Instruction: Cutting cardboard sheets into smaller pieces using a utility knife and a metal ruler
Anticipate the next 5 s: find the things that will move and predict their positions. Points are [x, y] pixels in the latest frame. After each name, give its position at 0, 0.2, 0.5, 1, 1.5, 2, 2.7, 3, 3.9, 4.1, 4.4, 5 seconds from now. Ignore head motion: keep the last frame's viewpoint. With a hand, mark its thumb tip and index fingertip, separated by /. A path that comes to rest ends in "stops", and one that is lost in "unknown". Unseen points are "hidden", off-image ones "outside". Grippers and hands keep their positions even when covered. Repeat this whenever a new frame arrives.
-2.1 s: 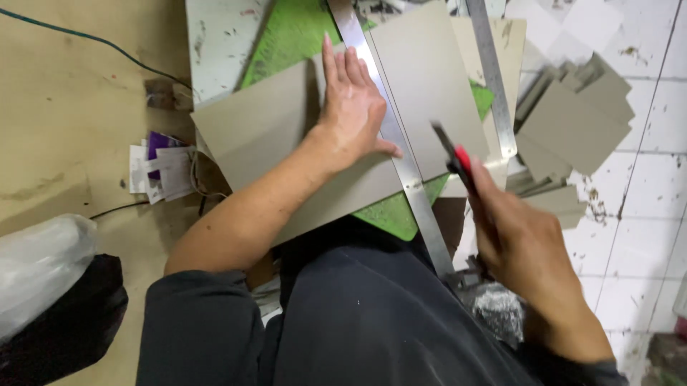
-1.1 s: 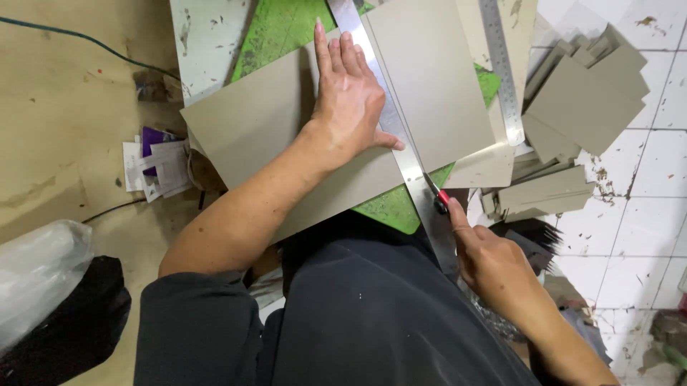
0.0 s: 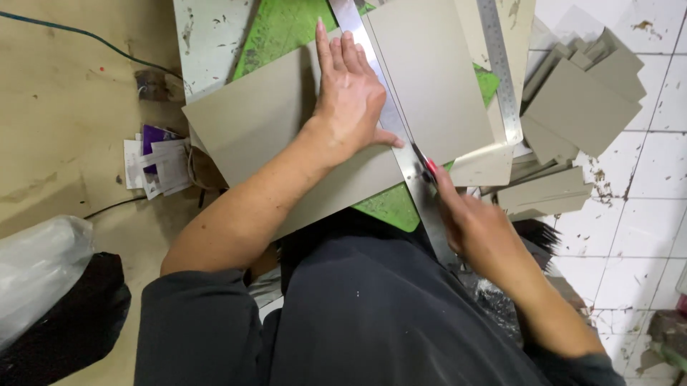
red utility knife: [430, 172] [447, 209] [519, 127] [502, 95] [370, 36] [426, 170] [527, 106] [557, 124] [501, 203] [511, 211] [507, 223] [502, 222]
long metal ruler: [395, 127] [395, 128] [396, 128] [392, 119] [391, 130] [389, 119] [388, 117] [386, 120] [383, 105] stops
stack of small grey cardboard pieces: hidden hidden hidden hidden hidden hidden [443, 87] [459, 102] [421, 164] [431, 172] [429, 182] [422, 184]
left hand: [404, 149]/[362, 49] [405, 150]/[359, 51] [403, 150]/[357, 73] [403, 151]/[361, 52] [399, 150]/[361, 51] [401, 150]/[360, 50] [400, 149]/[357, 56] [401, 146]/[357, 57] [369, 187]/[356, 148] [373, 194]/[360, 160] [373, 198]/[365, 168] [363, 199]/[361, 170]
right hand: [458, 223]/[437, 168] [474, 259]/[457, 206] [497, 142]/[507, 145] [475, 115]/[487, 98] [393, 73]/[382, 27] [450, 215]/[431, 160] [489, 118]/[504, 115] [507, 136]/[523, 130] [447, 183]/[470, 159] [451, 192]/[471, 169] [450, 198]/[465, 184] [450, 194]/[457, 187]

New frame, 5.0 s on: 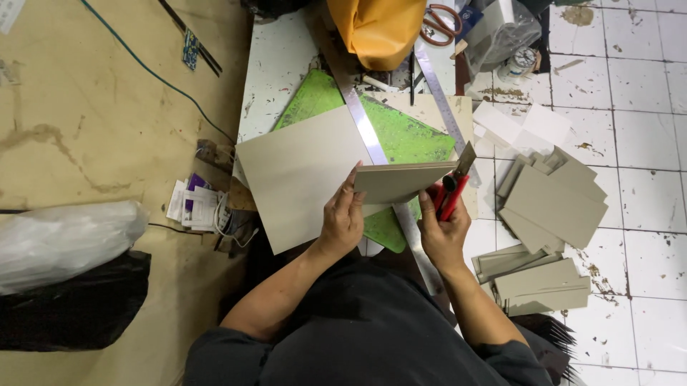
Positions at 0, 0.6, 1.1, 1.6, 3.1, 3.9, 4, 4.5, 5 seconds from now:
red utility knife: [454, 191] [446, 161] [445, 156] [447, 216] [439, 147] [431, 140] stops
stack of large grey cardboard sheets: [304, 177] [304, 177] [304, 177] [304, 177] [304, 177] [304, 177] [296, 181] [275, 161] [294, 138]
stack of small grey cardboard pieces: [400, 180] [251, 80] [270, 66] [272, 61] [274, 68] [253, 81] stops
single small grey cardboard piece: hidden hidden hidden hidden hidden [343, 156] [342, 157] [324, 150] [324, 171]
left hand: [359, 193]/[358, 167] [231, 69]/[236, 59] [255, 47]/[258, 44] [262, 93]/[247, 69] [265, 106]/[232, 76] [295, 212]/[256, 202] [292, 220]/[259, 216] [294, 210]/[279, 199] [276, 201]/[263, 190]
right hand: [423, 193]/[427, 186] [428, 172]/[429, 167] [427, 168]/[428, 162] [425, 226]/[440, 226] [437, 161]/[452, 147] [388, 168]/[387, 153] [388, 168]/[386, 151] [368, 185]/[373, 161] [372, 162]/[395, 122]

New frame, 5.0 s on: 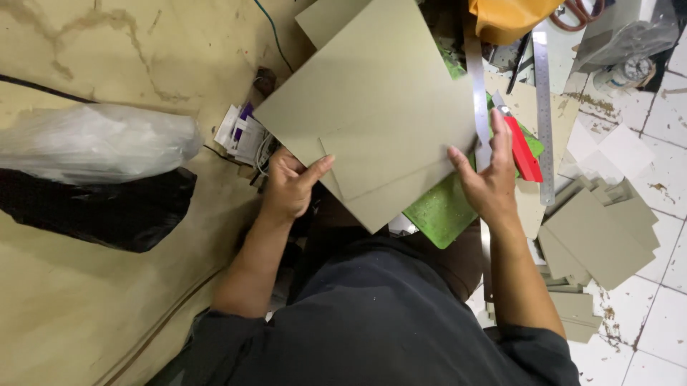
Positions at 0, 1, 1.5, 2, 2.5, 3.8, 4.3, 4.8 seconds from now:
stack of large grey cardboard sheets: [365, 96] [396, 118] [377, 135] [378, 136] [368, 131] [384, 124] [387, 124] [392, 127]
single small grey cardboard piece: [392, 145] [411, 165] [478, 151] [487, 153] [447, 171] [399, 178] stops
left hand: [330, 161]/[320, 146] [345, 142]/[340, 125] [333, 143]/[332, 120] [335, 143]/[334, 123] [333, 146]/[332, 126] [336, 132]/[330, 120] [334, 129]/[330, 111] [340, 131]/[334, 105]
right hand: [448, 149]/[490, 111] [481, 166]/[489, 142] [546, 158]/[561, 153] [557, 165]/[570, 159] [516, 163]/[526, 154] [468, 161]/[470, 143] [462, 161]/[463, 143] [465, 162]/[471, 138]

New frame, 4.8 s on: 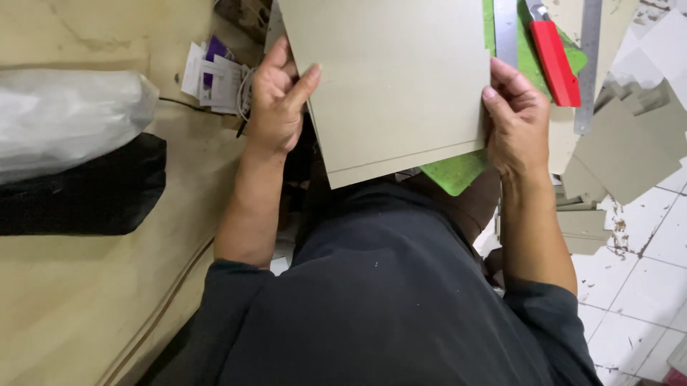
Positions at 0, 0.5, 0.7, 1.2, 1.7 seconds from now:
stack of large grey cardboard sheets: [389, 54] [448, 45] [448, 72] [435, 94] [422, 115]
single small grey cardboard piece: [399, 116] [423, 98] [423, 106] [423, 115] hidden
left hand: [320, 68]/[308, 29] [331, 83]/[315, 59] [338, 105]/[319, 88] [334, 116]/[312, 98] [329, 109]/[314, 83]
right hand: [484, 91]/[492, 57] [512, 110]/[531, 86] [505, 119]/[521, 97] [497, 126]/[516, 92] [491, 141]/[502, 114]

